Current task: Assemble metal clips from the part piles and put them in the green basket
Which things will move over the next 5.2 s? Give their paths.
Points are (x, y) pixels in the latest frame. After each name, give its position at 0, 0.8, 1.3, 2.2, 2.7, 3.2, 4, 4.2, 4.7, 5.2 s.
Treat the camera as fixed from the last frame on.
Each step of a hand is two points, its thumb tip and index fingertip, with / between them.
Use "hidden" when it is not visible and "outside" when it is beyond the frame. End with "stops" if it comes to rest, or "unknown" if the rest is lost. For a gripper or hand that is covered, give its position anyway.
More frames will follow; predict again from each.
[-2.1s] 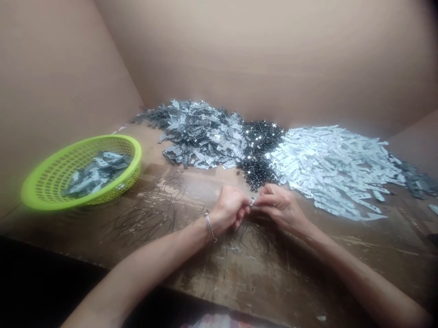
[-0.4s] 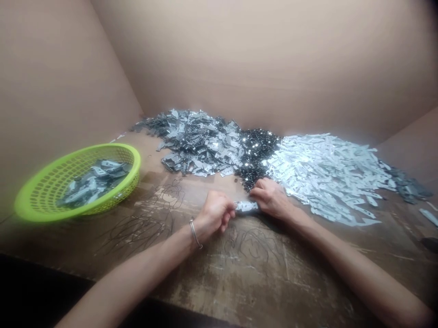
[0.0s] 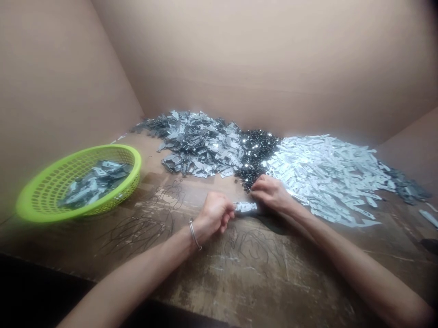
grey metal clip body: (245, 208) (249, 208) (253, 209) (254, 208) (251, 206) (252, 205) (251, 206) (252, 205) (253, 206) (251, 208)
flat silver metal lever: hidden hidden hidden hidden hidden hidden (300, 169) (295, 176) (288, 193) (272, 197)
left hand: (237, 207)/(233, 211) (240, 207)/(237, 211) (245, 209)/(241, 214) (246, 209)/(244, 215) (242, 206)/(239, 212) (243, 205)/(240, 210) stops
right hand: (255, 191)/(253, 193) (274, 191)/(270, 190) (271, 201)/(268, 201) (265, 212)/(264, 213) (295, 193)/(292, 194) (296, 184)/(292, 182) (300, 171)/(296, 171) (297, 177)/(293, 175) (296, 202)/(292, 195) (283, 204)/(278, 196)

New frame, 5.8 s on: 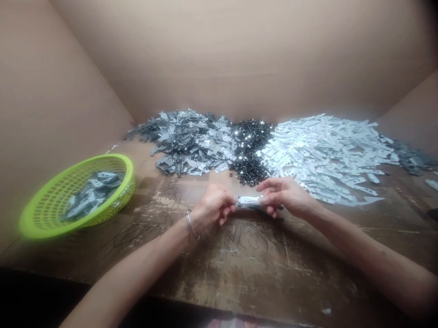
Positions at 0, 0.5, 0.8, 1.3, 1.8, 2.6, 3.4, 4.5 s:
grey metal clip body: (246, 203) (247, 204) (247, 204) (247, 203) (246, 200) (248, 203) (248, 207) (217, 189)
flat silver metal lever: (250, 200) (249, 200) (249, 200) (249, 200) (248, 198) (249, 201) (249, 205) (218, 187)
left hand: (237, 202)/(234, 205) (237, 203)/(235, 205) (239, 202)/(236, 204) (238, 202)/(235, 203) (237, 199)/(233, 202) (243, 201)/(238, 200) (250, 207)/(245, 208) (219, 186)/(219, 186)
right hand: (262, 201)/(259, 192) (260, 201)/(258, 193) (259, 202)/(257, 193) (260, 201)/(259, 194) (259, 200)/(259, 194) (259, 201)/(261, 193) (256, 203)/(255, 196) (261, 216)/(269, 212)

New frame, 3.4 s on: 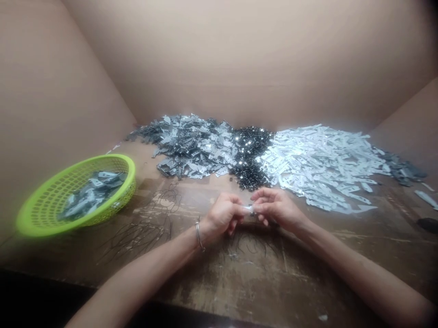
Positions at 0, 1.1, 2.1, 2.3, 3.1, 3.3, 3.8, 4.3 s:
grey metal clip body: (248, 210) (218, 192) (201, 191) (215, 198) (226, 202) stops
flat silver metal lever: (248, 209) (219, 190) (202, 188) (216, 196) (227, 201) stops
dark-handled needle-nose pliers: hidden (254, 213) (249, 211) (253, 204) (249, 211) stops
left hand: (250, 211)/(245, 212) (220, 189)/(220, 190) (202, 186)/(205, 188) (213, 195)/(212, 202) (226, 204)/(221, 207) (229, 208)/(223, 210) (230, 205)/(226, 204) (229, 204)/(224, 191)
right hand: (255, 207)/(254, 200) (260, 221)/(267, 216) (260, 212)/(264, 214) (267, 210)/(269, 215) (259, 217)/(259, 217) (257, 221)/(257, 218) (256, 217)/(253, 223) (254, 217)/(252, 223)

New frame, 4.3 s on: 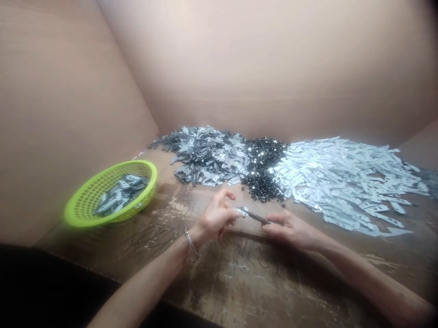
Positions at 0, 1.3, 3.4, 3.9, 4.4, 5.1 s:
grey metal clip body: (240, 212) hidden (129, 176) (177, 194) hidden hidden
flat silver metal lever: (240, 211) hidden (129, 174) (177, 193) hidden hidden
dark-handled needle-nose pliers: (261, 220) (272, 172) hidden (263, 211) (263, 212) (273, 162)
left hand: (241, 213)/(236, 200) (128, 183)/(127, 184) (128, 174)/(132, 171) (176, 184)/(178, 182) (131, 180)/(128, 185) (229, 185)/(226, 193)
right hand: (267, 228)/(264, 234) (271, 174)/(277, 171) unknown

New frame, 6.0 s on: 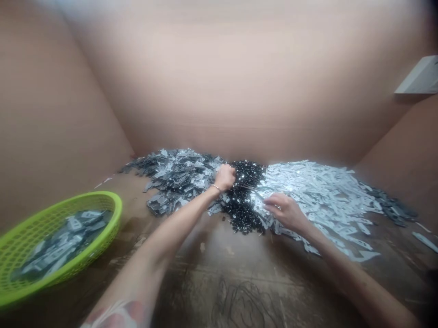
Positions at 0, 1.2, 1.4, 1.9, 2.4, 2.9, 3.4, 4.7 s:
grey metal clip body: hidden (240, 221) (235, 214) (233, 210) (237, 216) (238, 218) (234, 220) (238, 219)
left hand: (234, 176)/(235, 178) (237, 217)/(235, 221) (230, 211)/(228, 217) (229, 213)/(227, 214) (235, 217)/(233, 217) (235, 219)/(232, 219) (234, 217)/(232, 221) (231, 217)/(227, 221)
right hand: (264, 204)/(262, 205) (249, 216)/(245, 216) (251, 209)/(248, 206) (243, 204)/(243, 208) (246, 208)/(244, 210) (249, 209)/(248, 212) (236, 221)/(236, 223) (250, 210)/(248, 209)

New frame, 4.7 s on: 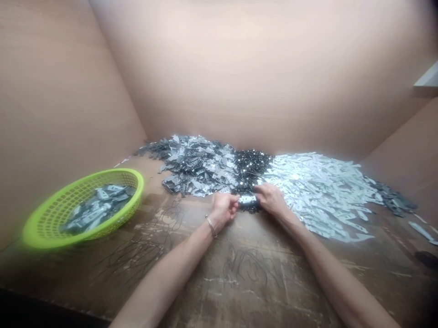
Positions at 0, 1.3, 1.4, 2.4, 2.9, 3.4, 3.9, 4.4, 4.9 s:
right hand: (257, 192)/(255, 192) (256, 192)/(253, 196) (256, 192)/(253, 197) (253, 196)/(252, 198) (252, 198)/(253, 199) (254, 196)/(252, 195) (253, 199)/(252, 196) (293, 188)/(292, 186) (295, 184)/(293, 181)

